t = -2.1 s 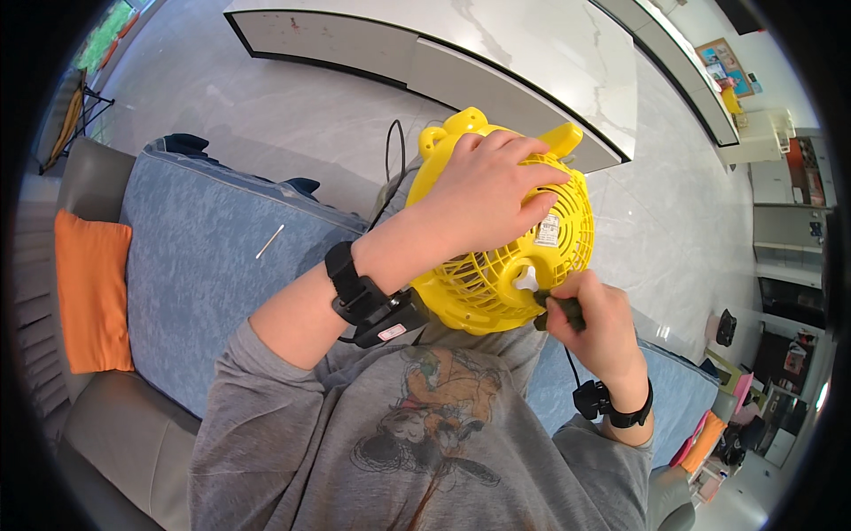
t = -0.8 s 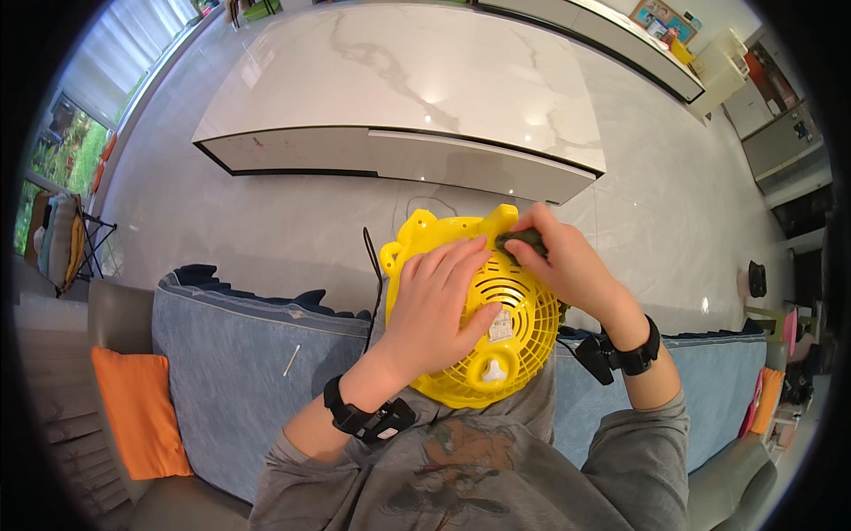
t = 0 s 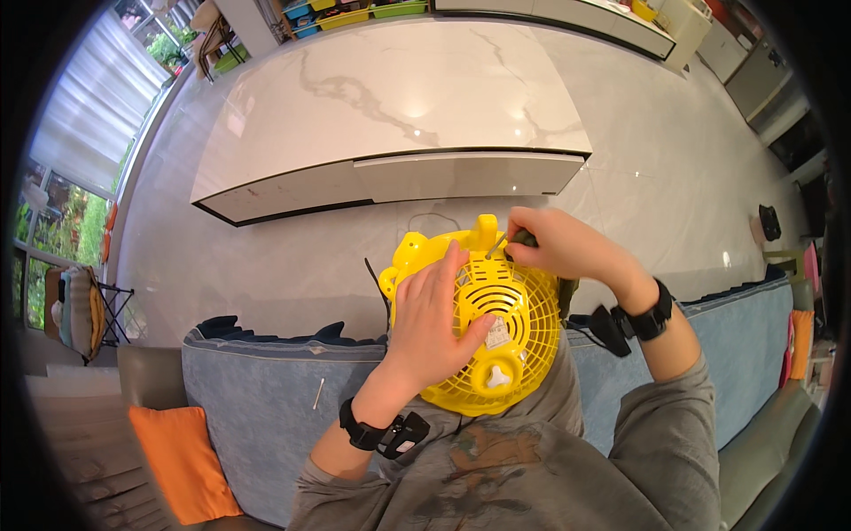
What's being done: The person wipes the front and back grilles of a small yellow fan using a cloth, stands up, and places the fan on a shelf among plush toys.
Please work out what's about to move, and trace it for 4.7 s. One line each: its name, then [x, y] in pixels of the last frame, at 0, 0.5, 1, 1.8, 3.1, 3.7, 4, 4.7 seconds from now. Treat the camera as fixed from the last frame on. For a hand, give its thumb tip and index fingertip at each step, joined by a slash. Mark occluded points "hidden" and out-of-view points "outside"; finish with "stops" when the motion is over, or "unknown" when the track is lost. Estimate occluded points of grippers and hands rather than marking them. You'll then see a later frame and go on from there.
olive green cloth: [545, 259] [543, 255] [579, 306] [557, 371] [550, 378] [549, 385] [557, 374] [568, 354]
left hand: [484, 319]/[454, 243] [479, 314]/[451, 240] [462, 305]/[455, 255] [469, 294]/[455, 254] [487, 293]/[464, 252] [484, 294]/[463, 253] [483, 295]/[462, 252] [556, 352]/[564, 302]
right hand: [511, 250]/[515, 239] [502, 239]/[505, 232] [571, 298]/[577, 288] [509, 408]/[520, 395] [527, 411]/[522, 409] [481, 418]/[478, 415] [538, 404]/[531, 400] [581, 313]/[567, 288]

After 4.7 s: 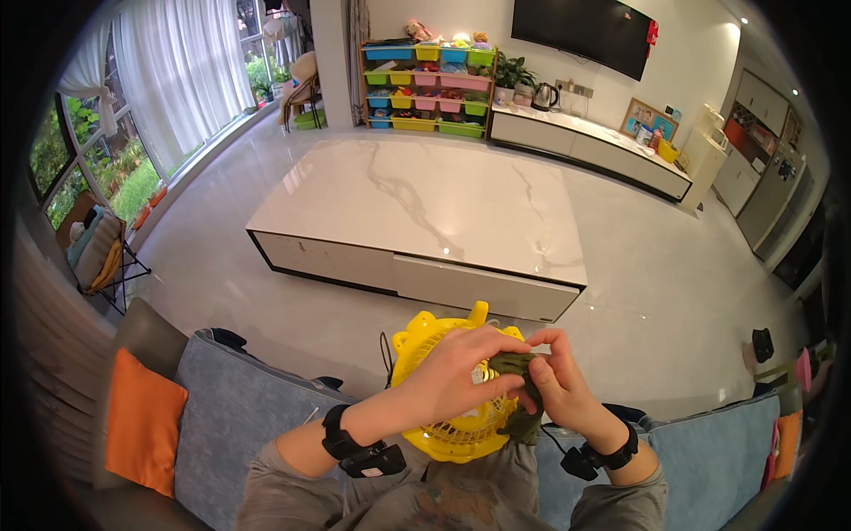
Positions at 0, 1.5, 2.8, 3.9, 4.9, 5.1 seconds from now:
olive green cloth: [521, 388] [410, 416] [555, 328] [512, 276] [496, 234] [449, 319]
cotton swabs: hidden [301, 401] [498, 312] [437, 239] [377, 175] [310, 337]
left hand: [513, 381]/[522, 349] [290, 387]/[307, 398] [498, 313]/[490, 320] [450, 245]/[455, 236] [386, 189]/[392, 171] [333, 339]/[342, 324]
right hand: [533, 359]/[528, 347] [434, 418]/[426, 404] [577, 305]/[590, 259] [576, 264]/[596, 263] [612, 267]/[634, 255] [606, 379]/[619, 363]

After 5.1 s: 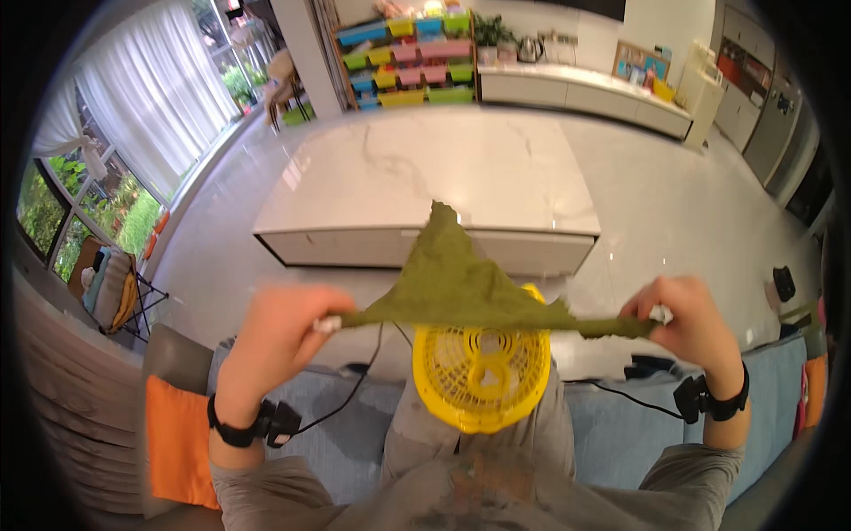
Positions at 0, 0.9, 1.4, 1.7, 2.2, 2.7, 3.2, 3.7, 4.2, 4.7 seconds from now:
olive green cloth: [459, 285] [490, 315] [509, 302] [494, 304] [475, 327] [470, 313] [523, 344] [528, 324] [541, 338] [470, 368]
cotton swabs: [327, 324] [414, 333] [426, 357] [406, 350] [417, 320] [424, 301] [423, 303] [415, 304] [435, 339] [426, 335]
left hand: [345, 323]/[351, 306] [430, 343]/[432, 314] [438, 360]/[436, 350] [430, 347]/[428, 340] [426, 305]/[421, 293] [440, 304]/[436, 293] [440, 306]/[439, 292] [432, 306]/[431, 296] [453, 348]/[454, 316] [440, 335]/[454, 323]
right hand: [632, 332]/[643, 315] [556, 338]/[565, 325] [596, 293]/[590, 292] [524, 334]/[535, 316] [462, 364]/[450, 328] [449, 331]/[447, 321] [518, 378]/[517, 330] [536, 320]/[526, 304] [549, 351]/[541, 324] [458, 420]/[445, 402]

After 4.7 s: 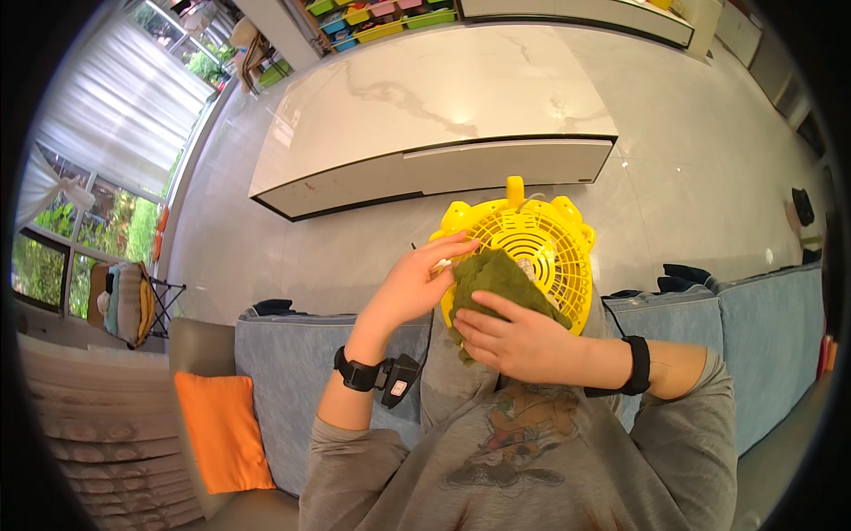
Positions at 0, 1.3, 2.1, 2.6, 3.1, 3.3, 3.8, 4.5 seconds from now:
olive green cloth: [497, 295] [572, 272] [598, 155] [537, 94] [540, 125] [578, 145] [580, 126] [622, 223]
cotton swabs: [441, 264] [460, 261] [467, 132] [478, 125] [484, 121] [464, 129] [498, 115] [419, 212]
left hand: [457, 261]/[471, 246] [491, 285]/[480, 234] [477, 140]/[466, 148] [483, 117]/[486, 123] [483, 120]/[481, 127] [467, 129]/[464, 136] [499, 114]/[497, 120] [436, 221]/[438, 191]
right hand: [493, 357]/[475, 338] [582, 282]/[578, 254] [601, 140]/[602, 123] [535, 83]/[546, 77] [548, 121]/[542, 113] [588, 135]/[577, 127] [586, 117]/[580, 106] [624, 243]/[617, 202]

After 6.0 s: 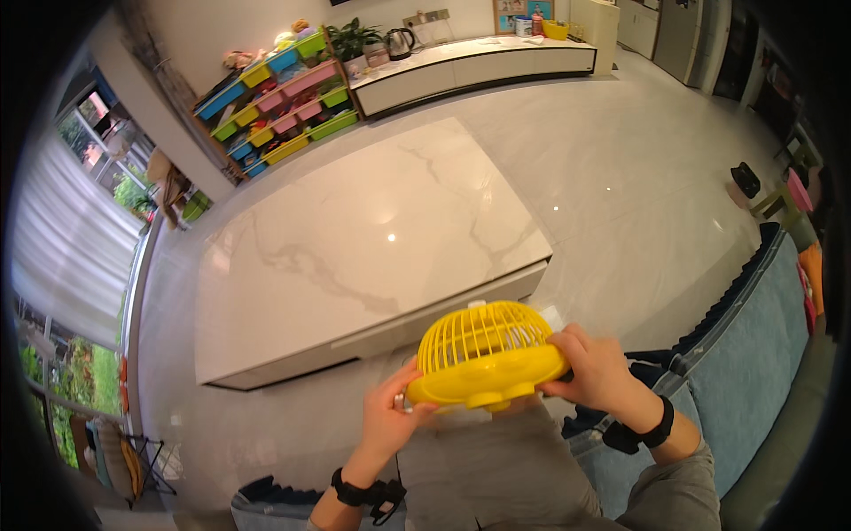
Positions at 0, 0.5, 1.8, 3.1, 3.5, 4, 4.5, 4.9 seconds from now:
small yellow fan: [488, 358] [533, 315] [805, 170] [787, 143] [788, 147] [790, 144] [778, 137] [772, 133]
olive green cloth: [564, 374] [635, 278] hidden [796, 124] [797, 126] [799, 125] [804, 152] [804, 179]
cotton swabs: [400, 401] [418, 336] [731, 71] [758, 109] [762, 145] hidden hidden hidden
left hand: [439, 407]/[422, 369] [452, 356]/[447, 300] [739, 76]/[734, 78] [757, 107]/[757, 111] [761, 142]/[759, 140] [781, 125]/[787, 128] [777, 122]/[776, 115] [772, 118]/[770, 109]
right hand: [539, 387]/[552, 343] [602, 341]/[619, 282] unknown

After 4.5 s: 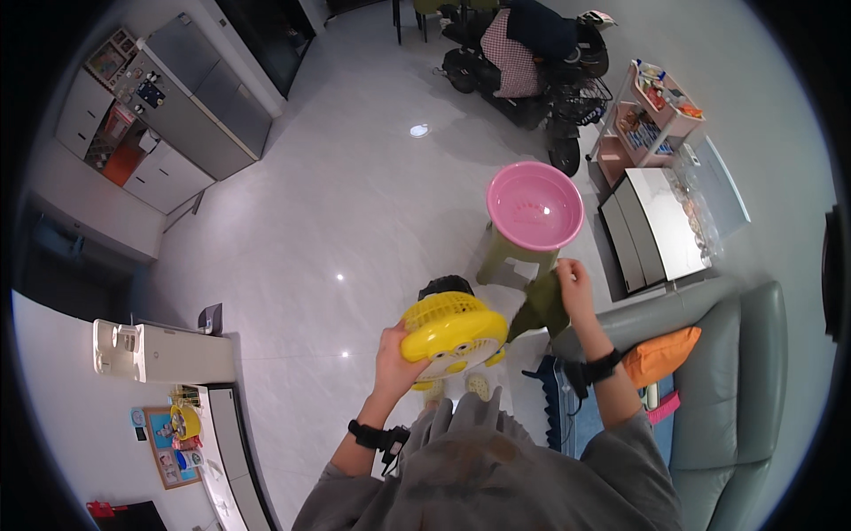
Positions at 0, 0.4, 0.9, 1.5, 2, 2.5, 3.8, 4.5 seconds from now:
small yellow fan: [452, 337] [436, 348] [401, 372] [217, 527] outside outside hidden hidden
olive green cloth: [541, 305] [540, 222] [527, 230] hidden hidden hidden hidden hidden
left hand: [429, 358]/[410, 336] [415, 366]/[388, 349] [377, 392]/[345, 383] outside outside outside unknown
right hand: [547, 272]/[554, 263] [542, 224]/[544, 216] [496, 286]/[492, 278] [386, 475]/[391, 471] outside outside outside unknown

